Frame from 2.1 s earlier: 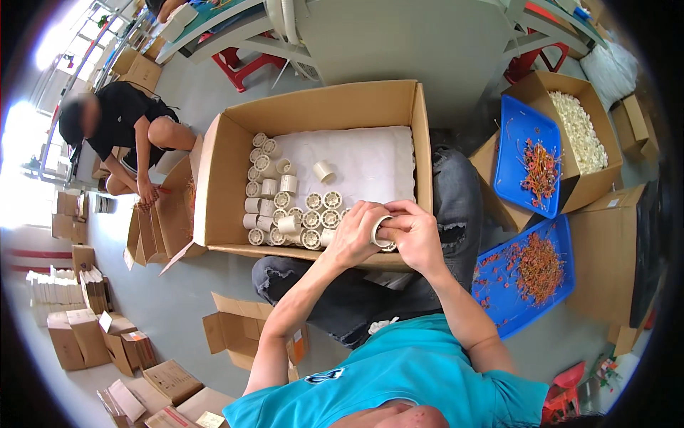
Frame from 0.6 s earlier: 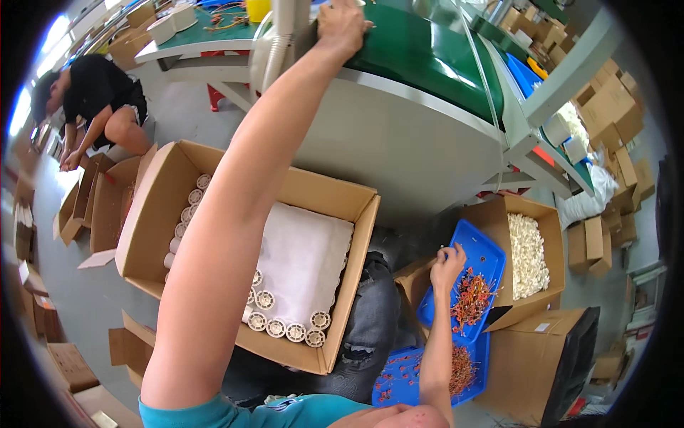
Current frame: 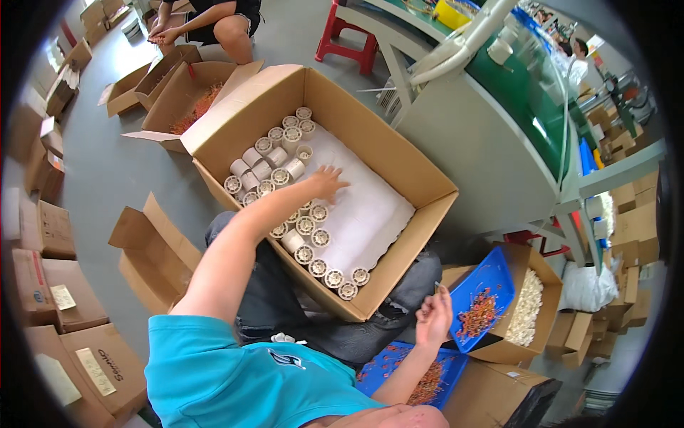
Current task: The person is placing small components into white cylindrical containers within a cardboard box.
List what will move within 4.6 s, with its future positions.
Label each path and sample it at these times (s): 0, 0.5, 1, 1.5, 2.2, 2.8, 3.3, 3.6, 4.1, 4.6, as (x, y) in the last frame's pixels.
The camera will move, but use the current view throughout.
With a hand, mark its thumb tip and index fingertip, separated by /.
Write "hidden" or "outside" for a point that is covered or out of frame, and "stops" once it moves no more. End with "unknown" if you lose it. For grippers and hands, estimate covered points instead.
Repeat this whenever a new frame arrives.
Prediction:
white cylindrical container: (338, 185) (352, 189) (343, 276) (332, 223) (339, 240) (342, 251) (336, 257) (338, 255) (338, 259) (345, 247)
small component with orange wires: (438, 289) (397, 284) (377, 276) (390, 267) (358, 262) hidden hidden hidden hidden hidden
left hand: (332, 204)/(345, 183) (366, 206)/(360, 194) (337, 303)/(356, 271) (340, 247)/(338, 207) (339, 253)/(347, 220) (339, 264)/(349, 239) (343, 267)/(348, 245) (343, 266)/(349, 244) (335, 265)/(348, 248) (353, 258)/(357, 227)
right hand: (439, 298)/(444, 287) (391, 287)/(414, 274) (375, 285)/(381, 272) (391, 277)/(399, 266) (360, 273)/(368, 261) (341, 262)/(342, 250) (333, 263)/(336, 253) (337, 260)/(338, 250) (334, 262)/(336, 253) (350, 266)/(360, 249)

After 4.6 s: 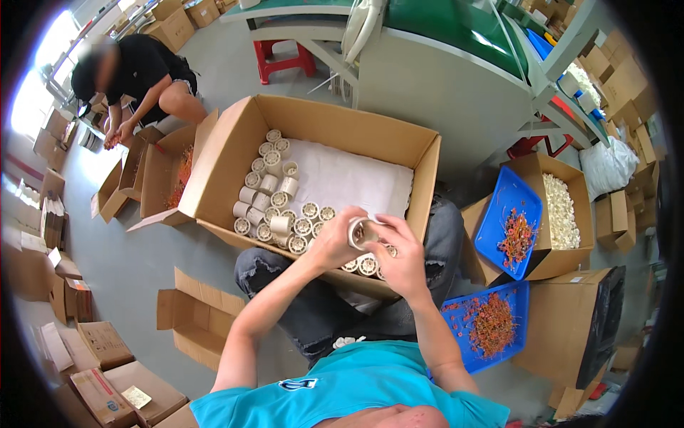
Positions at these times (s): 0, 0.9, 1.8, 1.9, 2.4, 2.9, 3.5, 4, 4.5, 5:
white cylindrical container: (362, 232) hidden outside outside outside hidden hidden hidden hidden hidden
white cylindrical container: (327, 214) (327, 214) (344, 190) (346, 188) (358, 172) (360, 215) (353, 216) (352, 221) (364, 231) (369, 237)
small component with orange wires: hidden hidden hidden hidden hidden (414, 232) (416, 222) (377, 241) (373, 241) hidden
left hand: (372, 239)/(362, 209) (421, 2)/outside (335, 232)/(332, 216) (334, 227)/(331, 214) (354, 177)/(352, 167) (376, 238)/(377, 208) (371, 223)/(356, 199) (374, 222)/(354, 199) (372, 232)/(367, 211) (370, 240)/(375, 220)
right hand: (371, 246)/(372, 227) (435, 272)/(438, 263) (518, 205)/(518, 201) (515, 209)/(515, 206) (553, 223)/(559, 219) (422, 236)/(416, 223) (425, 235)/(429, 225) (389, 251)/(393, 241) (373, 246)/(376, 235) (366, 241)/(367, 230)

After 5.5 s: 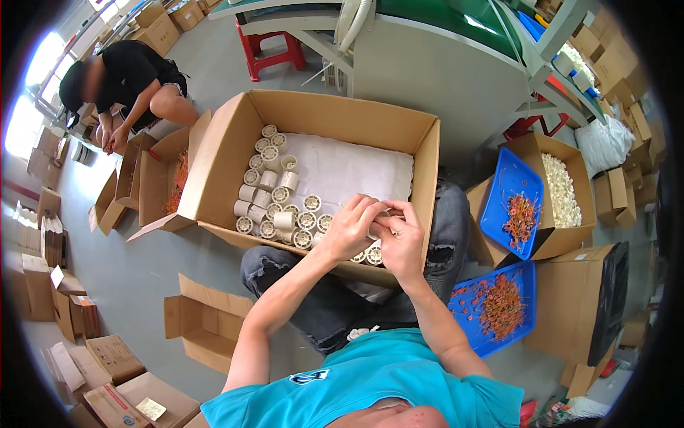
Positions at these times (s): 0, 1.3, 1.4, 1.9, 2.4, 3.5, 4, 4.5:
white cylindrical container: (375, 227) (383, 221) (383, 216) outside hidden hidden hidden hidden
left hand: (374, 228)/(384, 205) (384, 227)/(392, 204) (388, 219)/(394, 193) outside (407, 63)/(413, 37) (313, 372)/(315, 372) (364, 214)/(359, 195) (353, 225)/(349, 205)
right hand: (374, 225)/(373, 215) (382, 222)/(381, 210) (390, 218)/(391, 205) (438, 223)/(454, 205) (461, 254)/(469, 246) (435, 349)/(435, 346) (537, 188)/(537, 184) (514, 200)/(511, 194)

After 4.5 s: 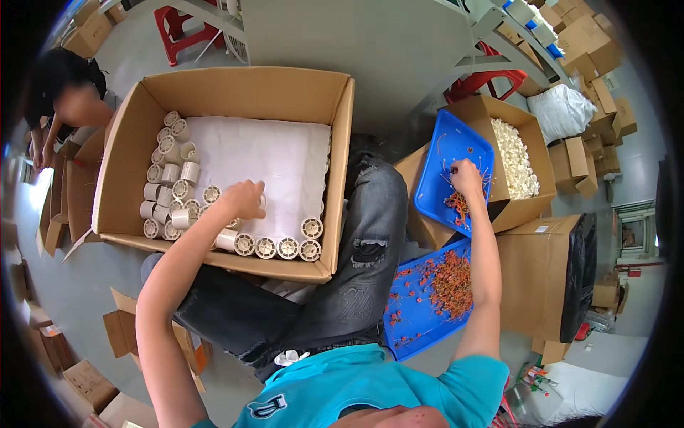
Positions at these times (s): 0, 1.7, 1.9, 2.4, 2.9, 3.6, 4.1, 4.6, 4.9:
white cylindrical container: (260, 201) (298, 303) (272, 319) (290, 333) (274, 304) (244, 308) (277, 302) (278, 303) (282, 305)
small component with orange wires: hidden (322, 274) (302, 295) (306, 298) (330, 262) (308, 266) (314, 313) (300, 319) (296, 318)
left hand: (262, 214)/(257, 191) (314, 328)/(309, 296) (297, 345)/(284, 307) (307, 352)/(291, 316) (297, 323)/(277, 286) (249, 329)/(247, 279) (291, 308)/(271, 281) (287, 311)/(273, 280) (293, 309)/(280, 282)
right hand: (457, 170)/(453, 164) (329, 281)/(321, 271) (316, 287)/(309, 281) (317, 294)/(306, 283) (337, 265)/(328, 254) (318, 279)/(308, 269) (337, 315)/(324, 305) (325, 319)/(309, 310) (317, 317)/(303, 305)

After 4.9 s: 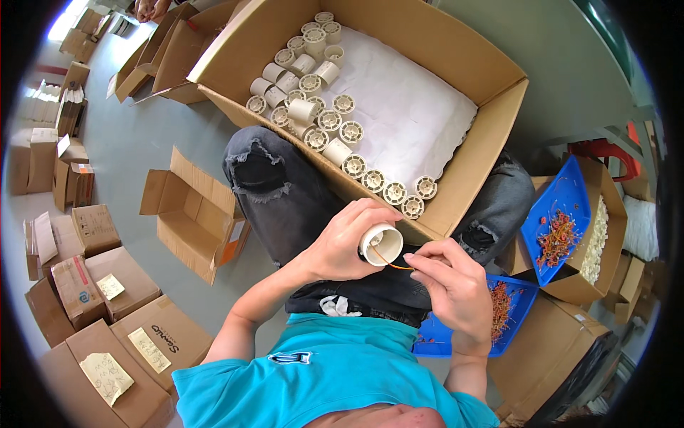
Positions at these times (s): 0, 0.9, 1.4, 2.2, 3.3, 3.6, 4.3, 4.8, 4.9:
white cylindrical container: (343, 104) (343, 104) (343, 104) (343, 104) (343, 104) (343, 104) (348, 104) (394, 77) (413, 93)
left hand: (386, 254)/(399, 221) (401, 257)/(404, 234) stops
right hand: (415, 275)/(413, 256) (391, 254)/(393, 240) (390, 253)/(392, 238) (398, 252)/(396, 241) (473, 229)/(480, 223) (479, 226)/(486, 222) (539, 223)/(540, 221) (562, 254)/(566, 247) (529, 248)/(534, 235)

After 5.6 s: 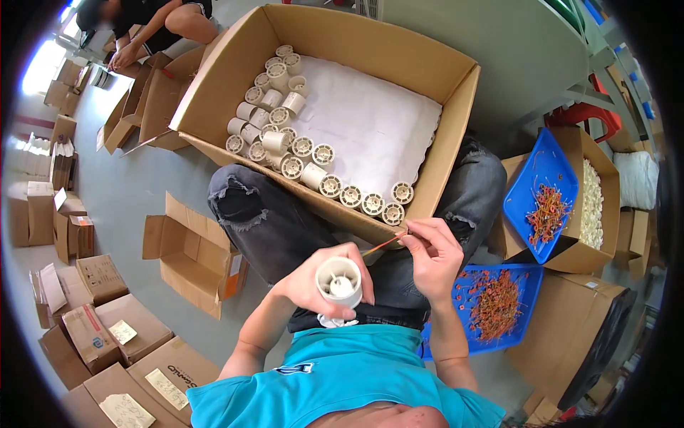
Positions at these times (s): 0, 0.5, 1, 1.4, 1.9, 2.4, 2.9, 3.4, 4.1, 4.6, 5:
white cylindrical container: (339, 281) (361, 243) (363, 245) (374, 252) (376, 254) (369, 257) (371, 253) (365, 255) (368, 245) hidden hidden
small component with orange wires: (387, 242) (419, 230) (394, 242) hidden hidden hidden hidden hidden hidden hidden hidden
left hand: (353, 316)/(358, 276) (369, 257)/(361, 217) (373, 264)/(372, 217) (379, 262)/(382, 231) (387, 260)/(385, 232) (378, 264)/(380, 237) (375, 260)/(381, 233) (370, 261)/(377, 236) (372, 260)/(382, 226) outside outside
right hand: (408, 234)/(408, 222) (443, 231)/(454, 223) (406, 247)/(402, 243) (382, 257)/(381, 242) (381, 260)/(377, 249) (379, 260)/(371, 250) (376, 257)/(372, 246) (370, 255)/(366, 245) (374, 249)/(370, 236) (451, 233)/(454, 226) (443, 232)/(448, 222)

